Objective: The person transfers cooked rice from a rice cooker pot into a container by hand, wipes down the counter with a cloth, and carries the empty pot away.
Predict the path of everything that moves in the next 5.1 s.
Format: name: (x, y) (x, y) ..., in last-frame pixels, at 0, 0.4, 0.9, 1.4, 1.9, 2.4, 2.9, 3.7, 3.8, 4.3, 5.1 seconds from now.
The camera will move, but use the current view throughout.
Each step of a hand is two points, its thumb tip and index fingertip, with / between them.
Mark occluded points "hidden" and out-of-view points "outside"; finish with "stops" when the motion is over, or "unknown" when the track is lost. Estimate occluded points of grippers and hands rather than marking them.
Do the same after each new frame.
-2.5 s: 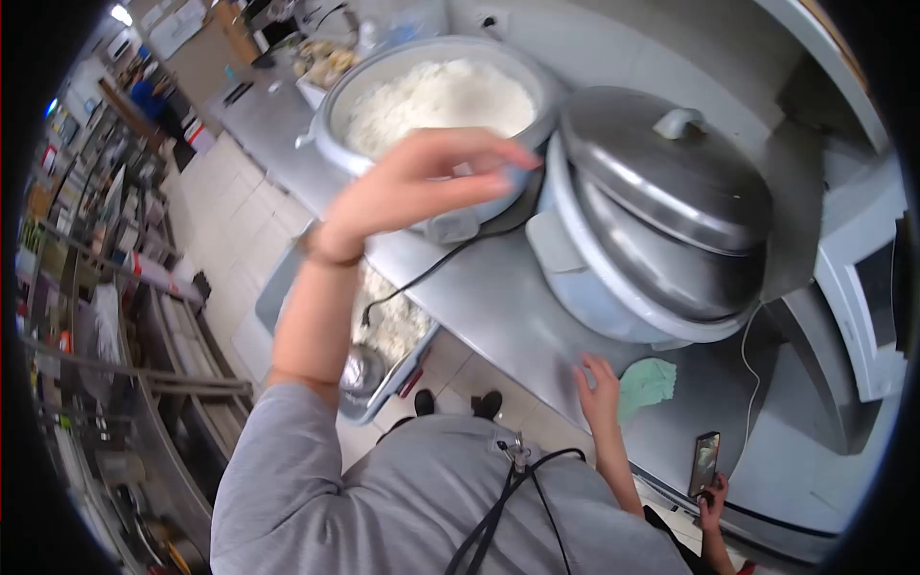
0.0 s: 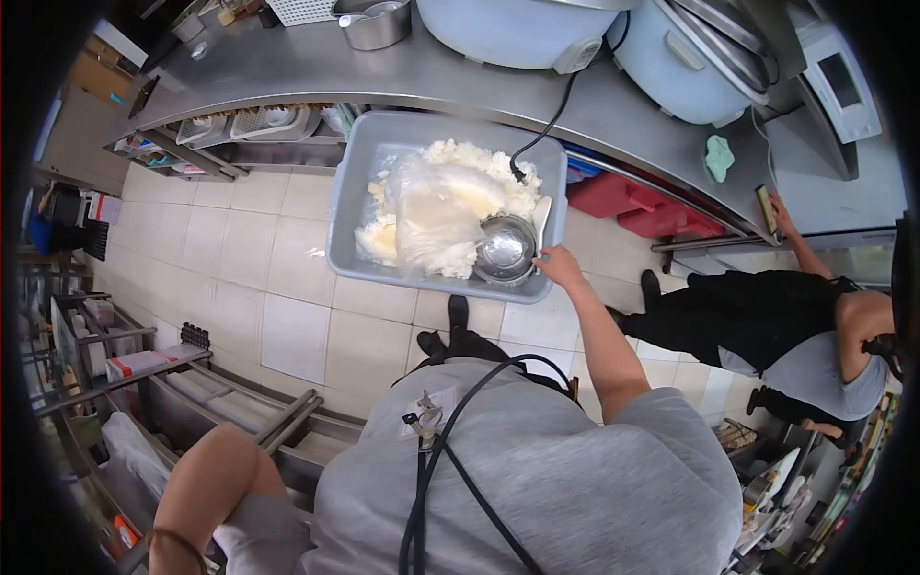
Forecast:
white rice paddle: (542, 216) (542, 216) (542, 216) (542, 216) (542, 216) (529, 225) (511, 237) (452, 307) (458, 300) (504, 250) (540, 269)
black power cord: (556, 115) (556, 115) (556, 115) (556, 115) (556, 115) (556, 115) (556, 115) (556, 115) (556, 115) (553, 126) (645, 119)
right hand: (533, 261)/(540, 255) (467, 268)/(463, 258) (419, 169)/(422, 149) (435, 178)/(446, 163) (532, 227)/(535, 231) (535, 219)/(541, 227) (482, 260)/(483, 252) (412, 343)/(416, 325) (416, 333)/(423, 317) (468, 288)/(479, 272) (523, 280)/(530, 284)

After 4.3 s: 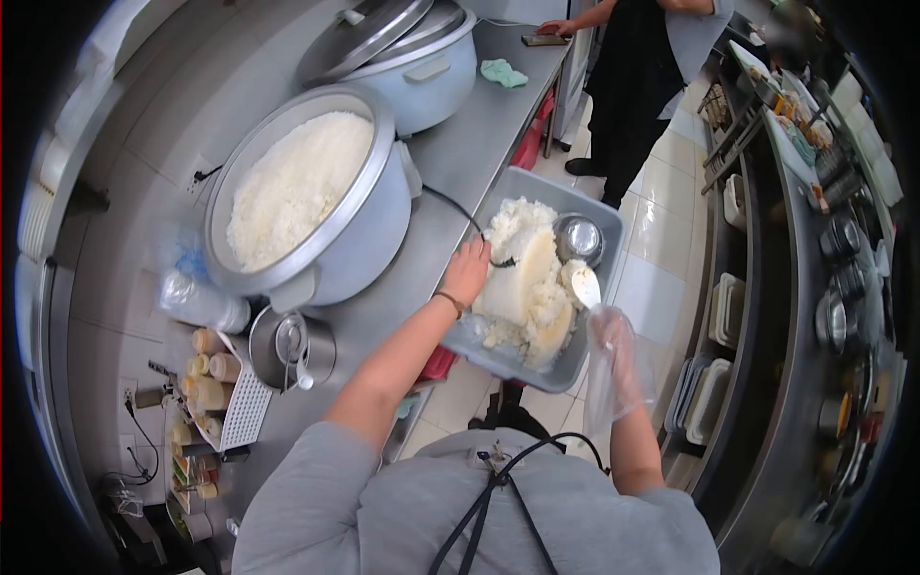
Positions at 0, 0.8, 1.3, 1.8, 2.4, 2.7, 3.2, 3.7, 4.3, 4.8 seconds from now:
white rice paddle: (586, 290) (589, 262) (588, 136) (432, 124) (270, 144) hidden hidden hidden (312, 111) (562, 293)
black power cord: (469, 217) (473, 128) (467, 231) stops
left hand: (480, 266)/(484, 250) (543, 179)/(547, 167) (312, 247)/(305, 233) (215, 243)/(201, 237) (210, 257)/(203, 237) (208, 258)/(202, 237) (210, 258)/(206, 239) (214, 257)/(212, 240) stops
right hand: (625, 324)/(607, 314) (604, 281)/(604, 276) (587, 158)/(591, 149) (287, 122)/(294, 120) (274, 122)/(274, 131) (266, 141)/(270, 153) (271, 165)/(274, 175) (281, 142)/(270, 135) (374, 117)/(370, 103) (570, 294)/(573, 289)

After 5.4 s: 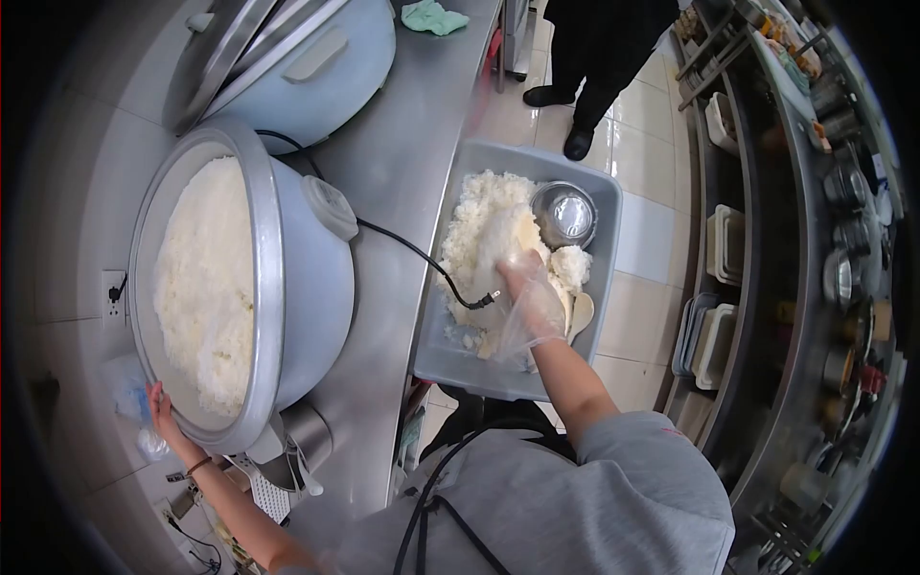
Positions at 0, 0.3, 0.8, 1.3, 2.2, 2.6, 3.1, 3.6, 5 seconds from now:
small steel bowl: (563, 217) (563, 217) (562, 216) (583, 210) (404, 120) stops
large curved slab of rice: (506, 244) (477, 201) (475, 216) stops
right hand: (502, 275)/(501, 258) (496, 213)/(493, 200) (588, 188)/(590, 188) (611, 188)/(607, 194) (567, 170)/(552, 158) (563, 247)/(570, 236) (547, 188)/(545, 187) (545, 300)/(542, 293) (556, 306)/(523, 310)

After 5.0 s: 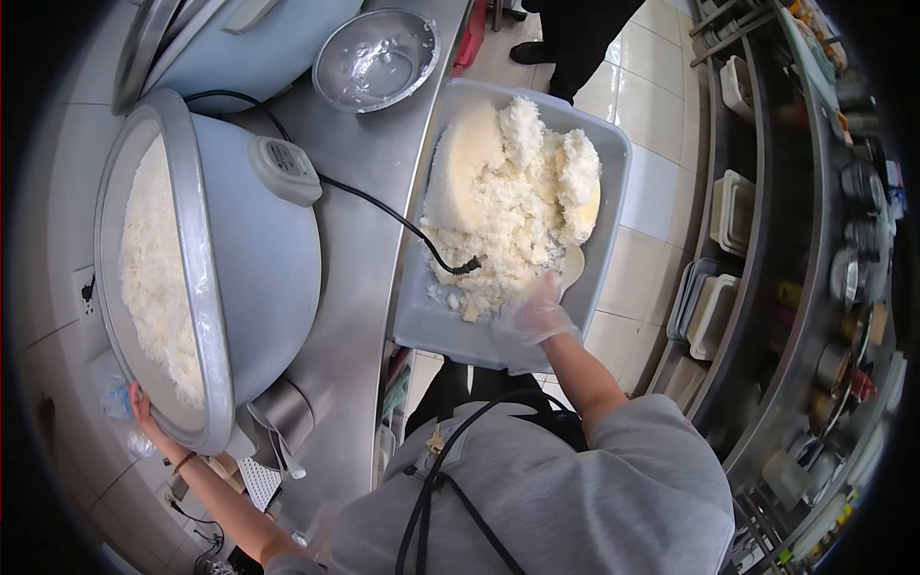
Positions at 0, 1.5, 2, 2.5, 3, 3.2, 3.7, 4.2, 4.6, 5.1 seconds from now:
white rice paddle: (571, 269) (571, 269) (571, 269) (571, 269) (571, 269) (570, 272) (598, 167) (530, 116) hidden hidden
left hand: (141, 394)/(136, 380) (142, 395)/(136, 380) (141, 393)/(135, 379) (142, 393)/(136, 378) (140, 396)/(134, 380) (141, 394)/(134, 380) (141, 396)/(136, 379) (144, 396)/(136, 380) (139, 398)/(130, 385) (303, 477)/(283, 465)
right hand: (550, 271)/(514, 272) (505, 253)/(505, 240) (513, 203)/(512, 191) (549, 135)/(539, 131) (531, 304)/(524, 304) (529, 302)/(527, 297) (626, 191)/(628, 195) (552, 130)/(545, 122) (539, 172)/(537, 162) (573, 108)/(563, 85)

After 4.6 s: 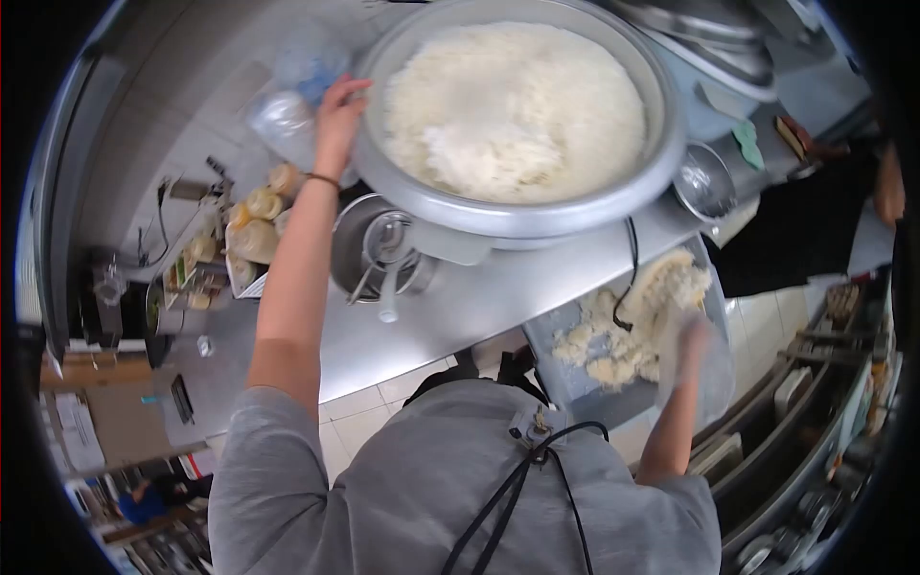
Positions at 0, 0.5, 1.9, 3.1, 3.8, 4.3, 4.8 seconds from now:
white rice paddle: hidden hidden (718, 325) (713, 348) (719, 342) (746, 261) (755, 78)
black power cord: (634, 269) (634, 269) (634, 269) outside outside (323, 14) (319, 15)
left hand: (360, 96)/(365, 80) (390, 322)/(396, 296) (462, 154)/(459, 142) outside outside (225, 34)/(232, 46) (231, 77)/(237, 83)
right hand: (699, 319)/(701, 313) (757, 308)/(759, 294) (729, 352)/(727, 354) (708, 400)/(712, 393) (717, 391)/(718, 383) (732, 401)/(730, 390) (768, 167)/(762, 161)

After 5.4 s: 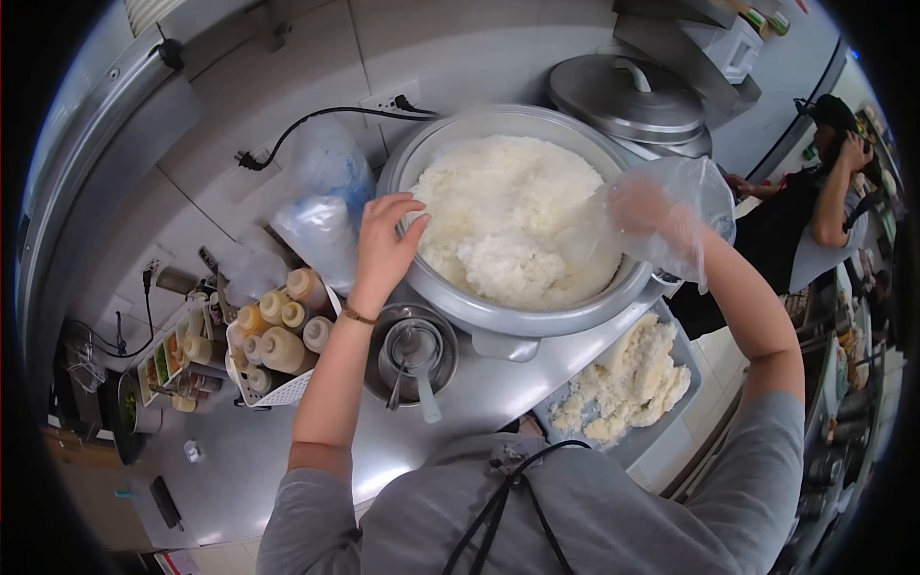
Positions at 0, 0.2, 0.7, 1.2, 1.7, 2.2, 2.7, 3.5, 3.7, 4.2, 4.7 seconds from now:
white rice paddle: (572, 230) (547, 177) (511, 186) (511, 186) (511, 186) (511, 186) (511, 186) (511, 186) (506, 182) hidden hidden
clump of white rice: (510, 267) (510, 267) (495, 261) (496, 274) (525, 209) (698, 231) (621, 420) (592, 410) stops
left hand: (422, 220)/(420, 209) (437, 220)/(436, 212) (432, 219)/(429, 216) (425, 217)/(424, 216) (425, 217)/(424, 216) (428, 219)/(425, 216) (431, 220)/(428, 217) (427, 222)/(425, 221) (426, 219)/(424, 219) (399, 229)/(408, 205) (395, 231)/(403, 199)
right hand: (615, 209)/(614, 202) (608, 184)/(607, 176) (491, 288)/(480, 234) (479, 296)/(477, 269) (524, 177)/(503, 190) (728, 219)/(693, 206) (648, 405)/(638, 401) (562, 184)/(564, 171) (545, 194)/(546, 187) (522, 264)/(520, 256) (527, 291)/(523, 285)

